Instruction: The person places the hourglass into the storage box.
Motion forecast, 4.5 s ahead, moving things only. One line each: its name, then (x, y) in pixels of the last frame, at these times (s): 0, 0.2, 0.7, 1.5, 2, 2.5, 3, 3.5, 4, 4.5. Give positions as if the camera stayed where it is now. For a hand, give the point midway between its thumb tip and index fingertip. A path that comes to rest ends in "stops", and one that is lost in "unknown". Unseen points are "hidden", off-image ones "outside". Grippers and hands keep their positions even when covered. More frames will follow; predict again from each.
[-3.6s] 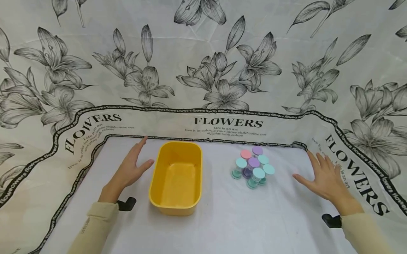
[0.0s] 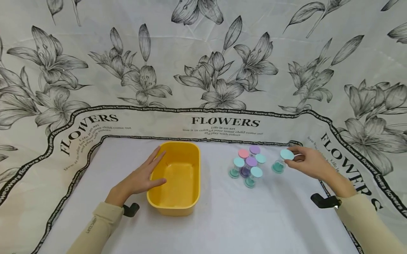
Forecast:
teal hourglass: (282, 161) (283, 151) (262, 135) (213, 130) (192, 142) (181, 151) (175, 157) (172, 162) stops
right hand: (291, 156) (290, 146) (270, 130) (220, 127) (198, 137) (187, 147) (181, 154) (177, 158) stops

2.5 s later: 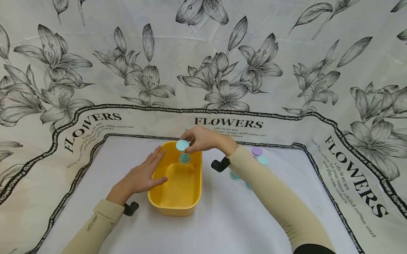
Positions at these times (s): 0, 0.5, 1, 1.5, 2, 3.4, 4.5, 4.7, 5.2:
teal hourglass: (183, 152) (177, 158) (174, 162) stops
right hand: (189, 147) (183, 154) (179, 158) (178, 159) (178, 161) (204, 133) (271, 155) (273, 157) (272, 159)

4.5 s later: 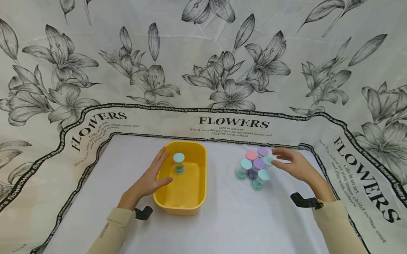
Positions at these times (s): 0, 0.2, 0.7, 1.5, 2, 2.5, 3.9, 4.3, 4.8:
teal hourglass: (266, 165) (266, 165) (266, 165) (266, 165) (267, 165) (270, 165) (269, 138) (253, 135) (228, 135)
right hand: (278, 155) (279, 158) (278, 160) (273, 161) (272, 160) (276, 160) (276, 134) (261, 131) (234, 132)

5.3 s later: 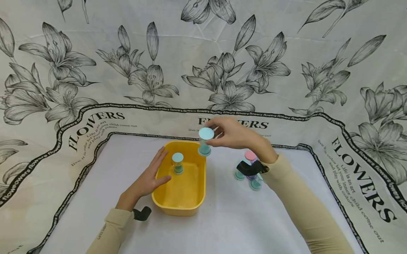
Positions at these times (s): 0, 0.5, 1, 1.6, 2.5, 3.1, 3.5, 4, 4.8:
teal hourglass: (205, 142) (190, 149) (181, 155) (178, 159) (173, 172) stops
right hand: (211, 137) (196, 144) (187, 151) (183, 155) (180, 169) (181, 170) (180, 168) (185, 161) (240, 154)

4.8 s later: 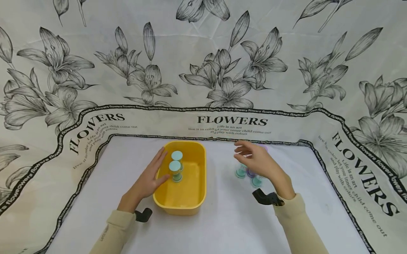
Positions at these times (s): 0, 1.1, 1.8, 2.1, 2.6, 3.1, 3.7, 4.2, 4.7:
teal hourglass: (259, 179) (259, 179) (260, 182) (252, 185) (232, 172) (216, 151) (198, 147) (190, 153) (189, 158)
right hand: (240, 150) (273, 169) (266, 177) (258, 178) (238, 168) (223, 145) (204, 141) (197, 148) (195, 154)

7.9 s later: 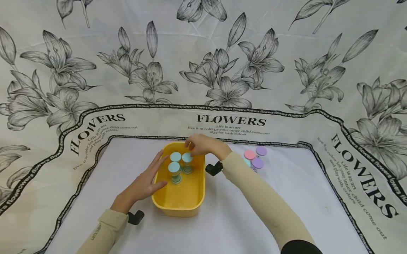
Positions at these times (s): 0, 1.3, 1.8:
right hand: (195, 151) (279, 138) (283, 146)

